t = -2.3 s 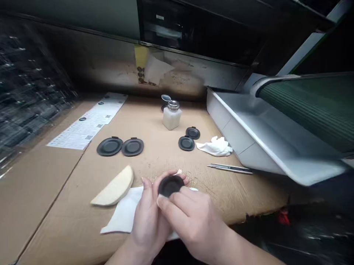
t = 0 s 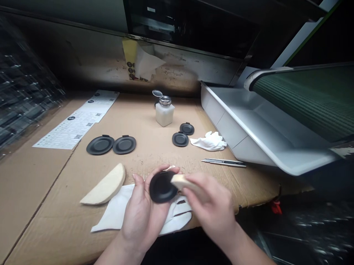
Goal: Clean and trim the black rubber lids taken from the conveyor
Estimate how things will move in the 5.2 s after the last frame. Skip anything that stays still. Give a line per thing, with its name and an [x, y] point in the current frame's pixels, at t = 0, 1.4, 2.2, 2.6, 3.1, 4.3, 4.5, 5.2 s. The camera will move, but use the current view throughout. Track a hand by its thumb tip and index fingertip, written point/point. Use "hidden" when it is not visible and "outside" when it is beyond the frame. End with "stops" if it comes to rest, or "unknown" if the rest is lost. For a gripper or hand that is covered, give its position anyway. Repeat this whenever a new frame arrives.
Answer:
notched half-round felt pad: [188, 185] [204, 182] [179, 187] [205, 162] [209, 175] stops
crumpled white cloth: [210, 141] [210, 141] [210, 141] [210, 141] [196, 141] [181, 124] [157, 170] [197, 139]
left hand: [141, 171]/[167, 167] [145, 171]/[167, 168] [152, 172]/[169, 169] [151, 171]/[165, 168] [148, 172]/[164, 167] [146, 173]/[162, 165] [149, 172]/[164, 165] [153, 172]/[165, 164]
right hand: [190, 187]/[185, 178] [205, 184]/[202, 178] [182, 195]/[174, 184] [206, 166]/[199, 158] [198, 140]/[197, 144] [166, 112]/[165, 116] [162, 170]/[163, 174] [199, 140]/[202, 145]

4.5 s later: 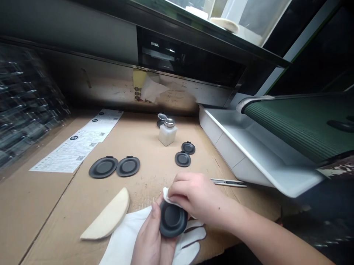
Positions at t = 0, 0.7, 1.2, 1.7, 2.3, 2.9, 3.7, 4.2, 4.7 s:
black rubber lid: [173, 217] [172, 215] [176, 217] [186, 228] [182, 226] [178, 225] [178, 227] [176, 225] [177, 219]
crumpled white cloth: [169, 196] [203, 161] [206, 159] [221, 166] stops
silver utility knife: [227, 183] [227, 183] [227, 183] [228, 182] [252, 196] [237, 203] [244, 205] [233, 201] [231, 185]
left hand: [159, 198]/[173, 189] [164, 199]/[173, 187] [171, 205]/[180, 194] [202, 243]/[189, 203] [197, 228]/[190, 202] [195, 227]/[186, 202] [197, 230]/[186, 204] [195, 227]/[184, 203] [181, 218]/[181, 201]
right hand: [173, 196]/[173, 200] [205, 162]/[208, 167] [206, 159]/[208, 162] [221, 183]/[215, 182] [239, 199]/[231, 192] [224, 217]/[211, 208] [228, 222]/[228, 231] [226, 207]/[218, 205] [212, 191]/[206, 184]

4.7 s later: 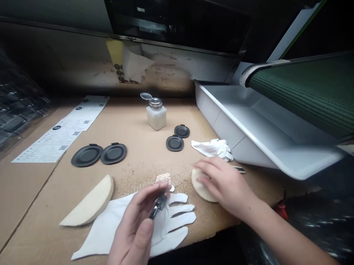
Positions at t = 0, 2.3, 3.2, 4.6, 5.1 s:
black rubber lid: [158, 206] [105, 140] stops
black rubber lid: hidden [230, 141] [154, 203] [156, 203] [157, 203]
crumpled white cloth: [215, 149] [215, 149] [153, 179] [157, 175] [147, 182]
left hand: [151, 209]/[157, 189] [147, 179]/[177, 174] [146, 188]/[155, 177] stops
right hand: [200, 176]/[193, 169] [242, 155]/[239, 113] [158, 175]/[160, 180] [168, 176]/[175, 183] [160, 181]/[167, 186]

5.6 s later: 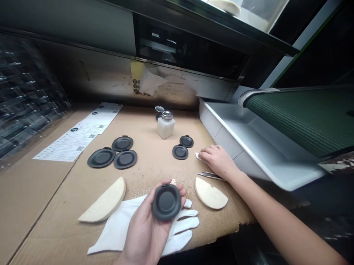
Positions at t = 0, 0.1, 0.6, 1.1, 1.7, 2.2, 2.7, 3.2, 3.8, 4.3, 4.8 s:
black rubber lid: [166, 202] [166, 203] [162, 198] [158, 197] [159, 198] [160, 198] [160, 201] [167, 205] [170, 202] stops
notched half-round felt pad: [210, 194] [210, 194] [210, 194] [210, 194] [210, 194] [210, 194] [210, 194] [207, 194] [184, 221] [181, 221] [183, 219]
crumpled white cloth: [200, 156] [212, 160] stops
silver utility knife: [213, 176] [213, 176] [219, 175] [163, 196] [162, 196] [162, 199] [200, 181] [222, 184] stops
left hand: [159, 189]/[169, 183] [156, 187]/[167, 184] [152, 189]/[161, 175] [148, 190]/[155, 180] [149, 190]/[155, 181] [149, 189]/[155, 181] [151, 188]/[160, 182] [156, 192]/[172, 181] [156, 187]/[172, 184] [159, 186]/[173, 183] [159, 186]/[173, 183]
right hand: [202, 156]/[201, 157] [208, 162]/[203, 159] [218, 176]/[215, 171] [176, 203]/[168, 190] [175, 202]/[167, 191] [177, 203]/[167, 194] [206, 185]/[200, 177] [206, 206]/[198, 187] [185, 222]/[176, 216] [185, 215]/[175, 211] [190, 219]/[179, 214]

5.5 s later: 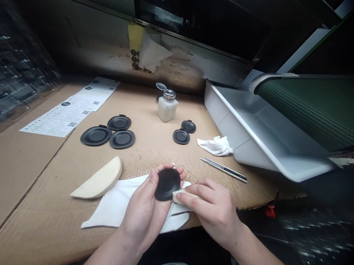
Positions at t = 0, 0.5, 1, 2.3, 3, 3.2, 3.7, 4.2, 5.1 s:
notched half-round felt pad: [184, 197] [157, 198] [165, 175] [184, 173] [213, 181] stops
crumpled white cloth: [216, 146] [216, 146] [216, 146] [216, 146] [202, 142] [203, 136] [184, 180] [168, 195] [214, 132]
left hand: [156, 169]/[171, 167] [149, 169]/[171, 167] [151, 168]/[171, 164] [153, 166]/[173, 166] [150, 166]/[170, 163] [149, 166]/[169, 164] [150, 167]/[168, 163] stops
right hand: [183, 201]/[172, 197] [168, 201]/[156, 196] [169, 183]/[161, 174] [181, 187]/[175, 178] [205, 140]/[204, 143] [203, 137]/[202, 140] [162, 185]/[161, 194] [170, 187]/[171, 194] [215, 138]/[216, 144]

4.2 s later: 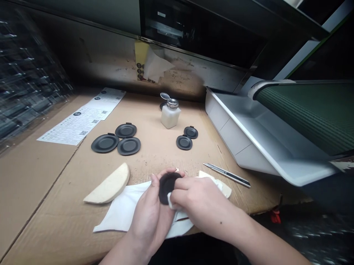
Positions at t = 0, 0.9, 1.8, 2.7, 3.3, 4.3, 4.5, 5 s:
black rubber lid: [170, 188] [171, 188] [171, 190] [172, 189] [171, 191] [167, 185] [166, 187] [183, 197]
notched half-round felt pad: [217, 186] [217, 186] [208, 187] [183, 207] [207, 187] stops
crumpled white cloth: [174, 200] [216, 139] [223, 154] stops
silver utility knife: [228, 175] [228, 175] [228, 175] [228, 175] [223, 173] [204, 171] [215, 169] [227, 172]
left hand: [157, 173]/[173, 171] [158, 172]/[174, 171] [153, 173]/[175, 170] [160, 173]/[173, 172] [162, 175]/[175, 170] [156, 175]/[166, 166] [156, 177]/[168, 167] [186, 210]/[181, 173]
right hand: [176, 193]/[177, 200] [217, 145]/[218, 150] [203, 191]/[198, 179] [188, 206]/[177, 203] [220, 174]/[216, 168] [207, 175]/[201, 168] [216, 171]/[211, 165] [206, 194]/[198, 186]

